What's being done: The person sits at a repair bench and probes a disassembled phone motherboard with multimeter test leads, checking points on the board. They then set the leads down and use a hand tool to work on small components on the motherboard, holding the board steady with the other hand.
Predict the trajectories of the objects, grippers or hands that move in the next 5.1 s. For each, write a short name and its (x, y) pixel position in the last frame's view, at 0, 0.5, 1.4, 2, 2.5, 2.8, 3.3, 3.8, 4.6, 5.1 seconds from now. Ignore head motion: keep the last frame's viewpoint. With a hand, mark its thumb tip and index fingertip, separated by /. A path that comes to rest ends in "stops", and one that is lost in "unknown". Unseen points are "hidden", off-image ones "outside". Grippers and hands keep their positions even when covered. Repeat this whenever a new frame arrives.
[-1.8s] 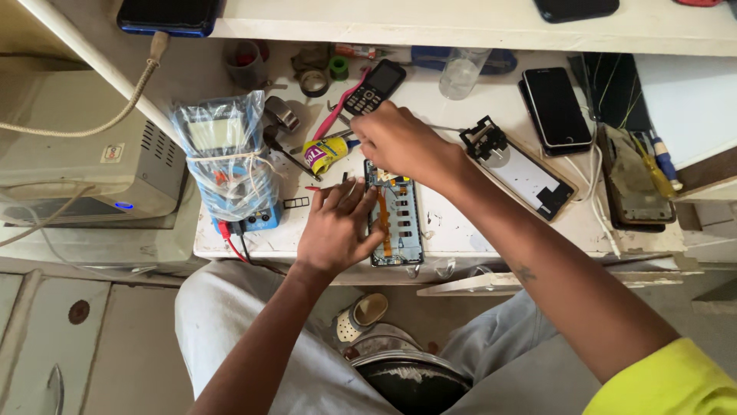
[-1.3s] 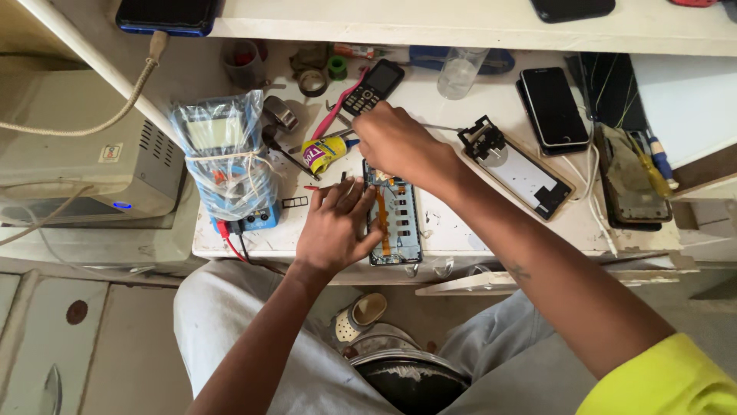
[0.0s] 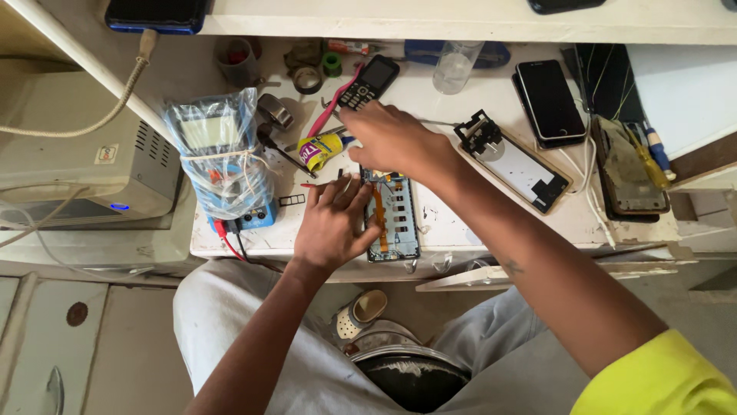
small screwdriver with yellow-green handle: hidden (367, 144) (365, 147) (370, 131) (375, 118) (381, 116) hidden hidden hidden (366, 143)
right hand: (359, 148)/(357, 131) (371, 152)/(363, 138) (368, 151)/(360, 139) (361, 144)/(365, 125) (366, 142)/(365, 128) (354, 146)/(359, 123) (353, 143)/(358, 127) (366, 148)/(367, 128) (363, 153)/(364, 143) (368, 155)/(365, 145)

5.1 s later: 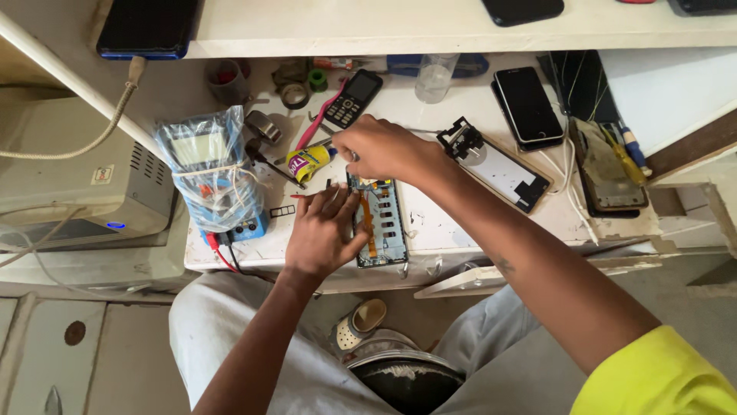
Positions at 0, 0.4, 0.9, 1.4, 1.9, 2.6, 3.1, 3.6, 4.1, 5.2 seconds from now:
small screwdriver with yellow-green handle: (354, 153) hidden hidden hidden (363, 128) hidden hidden hidden hidden (369, 134)
right hand: (356, 165)/(353, 155) (350, 155)/(352, 156) (349, 154)/(353, 156) (331, 153)/(356, 157) (355, 161)/(351, 156) (340, 143)/(340, 138) (342, 159)/(336, 141) (340, 151)/(340, 147) (350, 162)/(359, 158) (362, 170)/(361, 174)

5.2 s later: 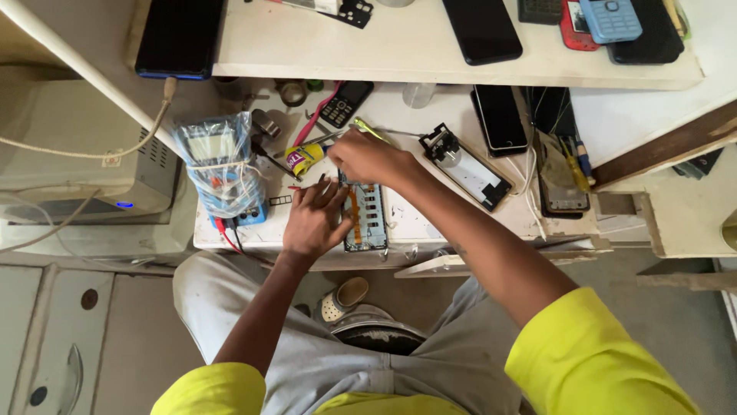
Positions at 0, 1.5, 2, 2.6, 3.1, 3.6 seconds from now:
right hand: (351, 163)/(350, 166) (340, 155)/(335, 154) (343, 155)/(330, 149) (346, 159)/(339, 147) (343, 157)/(339, 148) (333, 154)/(342, 143)

